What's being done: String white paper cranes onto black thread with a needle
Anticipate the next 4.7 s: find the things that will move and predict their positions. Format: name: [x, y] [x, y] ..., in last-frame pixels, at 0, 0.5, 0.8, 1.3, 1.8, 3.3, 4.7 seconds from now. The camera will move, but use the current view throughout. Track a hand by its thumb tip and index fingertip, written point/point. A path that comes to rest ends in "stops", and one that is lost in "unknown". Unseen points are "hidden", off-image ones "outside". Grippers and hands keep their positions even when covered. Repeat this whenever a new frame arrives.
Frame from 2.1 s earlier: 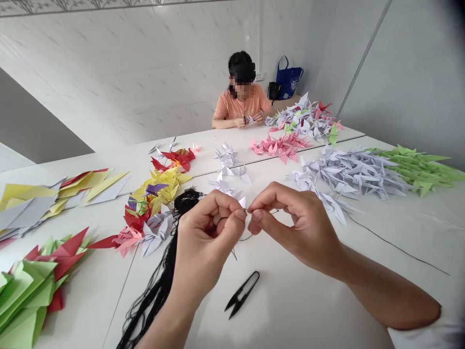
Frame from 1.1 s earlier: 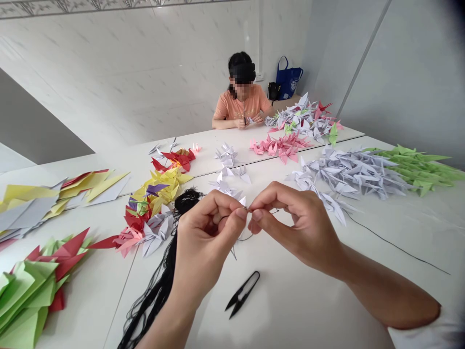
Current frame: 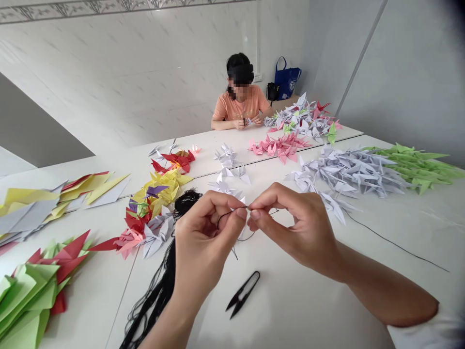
sewing needle: [233, 249] [235, 252] [244, 227] [259, 187] hidden hidden hidden
black thread strand: [246, 219] [246, 220] [247, 221] [253, 225] [253, 228] [256, 232] [252, 237]
left hand: [241, 206]/[243, 215] [239, 210]/[242, 218] [238, 212]/[244, 217] [241, 214]/[243, 220] [240, 211]/[244, 206] [237, 208]/[242, 210] [238, 205]/[246, 201]
right hand: [252, 214]/[255, 220] [253, 212]/[249, 212] [256, 205]/[255, 216] [267, 188]/[271, 193] [251, 193]/[253, 202] [247, 206]/[253, 209] [240, 219]/[239, 220]

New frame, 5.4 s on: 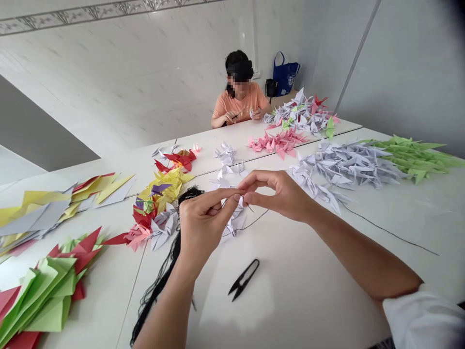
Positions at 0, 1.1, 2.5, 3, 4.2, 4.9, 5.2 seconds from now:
sewing needle: [249, 207] hidden [400, 94] [253, 179] [251, 199] [237, 195] [236, 194]
black thread strand: [254, 221] [250, 225] [327, 234] [300, 229] [275, 228] stops
white paper crane: hidden hidden [237, 198] [218, 190] [209, 188] stops
left hand: [236, 197]/[242, 196] [235, 195]/[242, 190] [228, 203]/[237, 202] [227, 188]/[220, 182] [221, 188]/[218, 189] [222, 188]/[218, 184] [221, 191]/[214, 193]
right hand: [239, 204]/[238, 198] [239, 211]/[233, 207] [355, 110]/[347, 119] [244, 188]/[251, 187] [253, 191]/[252, 199] [248, 201]/[247, 207] [248, 200]/[248, 207]

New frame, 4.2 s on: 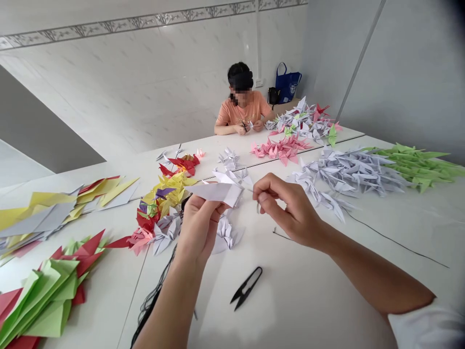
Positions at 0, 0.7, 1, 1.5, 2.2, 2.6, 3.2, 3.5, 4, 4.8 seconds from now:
sewing needle: [257, 205] [244, 200] [243, 200] [243, 200] [249, 196] hidden hidden hidden hidden [226, 207]
black thread strand: [282, 235] [281, 235] [280, 235] [280, 235] [282, 238] [286, 241] [293, 244] [298, 246] [290, 245] [273, 245]
white paper crane: [217, 193] [217, 192] [216, 193] [217, 192] [231, 195] [237, 203] [244, 206] [248, 206] [244, 210] [226, 214]
left hand: [228, 193]/[225, 194] [229, 193]/[224, 190] [228, 196]/[221, 198] [227, 198]/[220, 201] [227, 193]/[225, 194] [230, 201]/[231, 201] [233, 207]/[234, 207] [236, 213]/[237, 210] [234, 211]/[236, 217] [224, 208]/[230, 211]
right hand: [260, 197]/[258, 204] [254, 206]/[253, 213] [254, 206]/[254, 213] [255, 206]/[255, 213] [254, 203]/[254, 208] [246, 207]/[254, 208] [250, 202]/[250, 202] [246, 211]/[251, 208] [252, 212]/[250, 207] [248, 208]/[250, 210]

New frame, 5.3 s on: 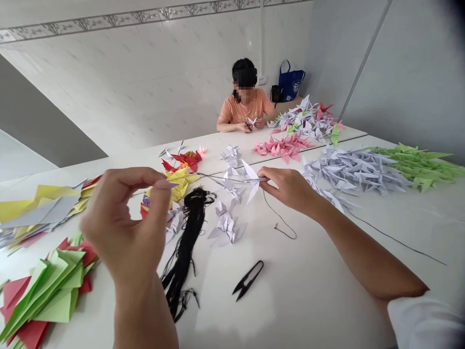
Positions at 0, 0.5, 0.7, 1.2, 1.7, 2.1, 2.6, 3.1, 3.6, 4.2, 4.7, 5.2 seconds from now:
sewing needle: [173, 184] [28, 190] hidden hidden hidden hidden hidden hidden [299, 282] hidden hidden hidden
black thread strand: [231, 180] [163, 182] [174, 190] [227, 227] [246, 218] [245, 231] [252, 219] [252, 218] [259, 210] [253, 226] stops
white paper crane: [254, 181] [265, 179] [268, 183] [273, 189] stops
white paper crane: [234, 191] [234, 191] [234, 191] [234, 191] [250, 184] [248, 176] [254, 164] [244, 177] [237, 178] hidden hidden hidden
white paper crane: [228, 228] [228, 228] [228, 228] [228, 228] [228, 228] [228, 228] [228, 228] [228, 228] [229, 224] [264, 172] [267, 178] [271, 176]
left hand: [165, 182]/[165, 182] [37, 193]/[34, 191] [39, 194]/[23, 195] [173, 179]/[179, 189] [225, 193]/[236, 204] [243, 211]/[253, 221] [242, 206]/[250, 218] [256, 254]/[267, 273] [280, 283]/[288, 297] [245, 200]/[254, 212] stops
right hand: [260, 182]/[263, 185] [272, 180]/[271, 181] [275, 184]/[273, 184] [244, 200]/[235, 196] [254, 175]/[253, 175] [260, 179]/[261, 180] [260, 168]/[258, 175] [245, 181]/[251, 185] [234, 224]/[232, 223] [260, 176]/[261, 176] stops

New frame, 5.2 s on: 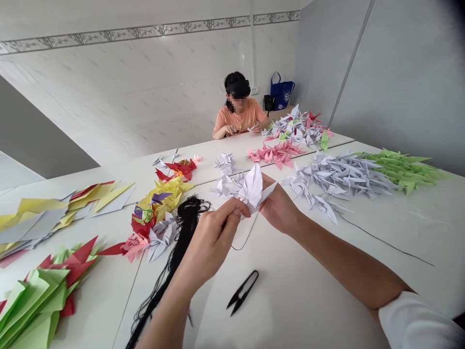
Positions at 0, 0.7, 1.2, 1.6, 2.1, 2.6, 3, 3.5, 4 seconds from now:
sewing needle: hidden hidden hidden hidden hidden [300, 149] [315, 133] [286, 151] [277, 161]
black thread strand: [247, 238] [248, 238] [251, 238] [251, 235] [252, 231] [270, 180] [315, 173] [276, 186] [269, 194]
white paper crane: [252, 192] [248, 201] [249, 213] [247, 212] [240, 217] [238, 211] [307, 212] [270, 242] [258, 242]
white paper crane: [214, 238] [214, 238] [214, 238] [214, 238] [214, 238] [214, 238] [214, 238] [217, 232] [226, 223]
left hand: [237, 210]/[246, 221] [235, 209]/[238, 188] [236, 224]/[245, 178] unknown
right hand: [251, 187]/[253, 188] [256, 184]/[251, 186] [257, 194]/[251, 188] [259, 201]/[264, 199] [257, 209]/[255, 216] [320, 135]/[317, 144] [323, 129]/[327, 133] [291, 144]/[296, 149] [278, 158]/[282, 162]

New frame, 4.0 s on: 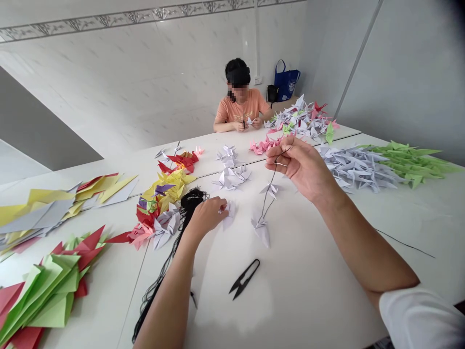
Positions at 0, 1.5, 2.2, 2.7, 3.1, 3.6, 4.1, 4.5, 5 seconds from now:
sewing needle: [280, 150] [249, 188] [242, 189] [240, 188] [234, 192] [225, 197] [172, 187] [220, 189] [236, 193]
black thread strand: [271, 184] [268, 218] [267, 218] [269, 222] [261, 215] [261, 219] [205, 193] [235, 207] [253, 210]
white paper crane: [228, 213] [221, 188] [225, 188] [236, 193] [238, 195] [241, 201] [242, 209] [231, 181] [237, 188]
left hand: [227, 211]/[224, 213] [223, 181]/[222, 187] [226, 182]/[224, 189] [230, 190]/[226, 189] [231, 194]/[230, 196] [225, 196]/[229, 200] [169, 185]/[171, 193] [216, 191]/[216, 194] [228, 192]/[228, 189]
right hand: [281, 147]/[285, 152] [252, 191]/[256, 195] [253, 190]/[256, 202] [246, 193]/[249, 198] [245, 196]/[241, 185] [247, 198]/[242, 203] [250, 205]/[249, 210] [252, 187]/[242, 192] [243, 195]/[241, 200]

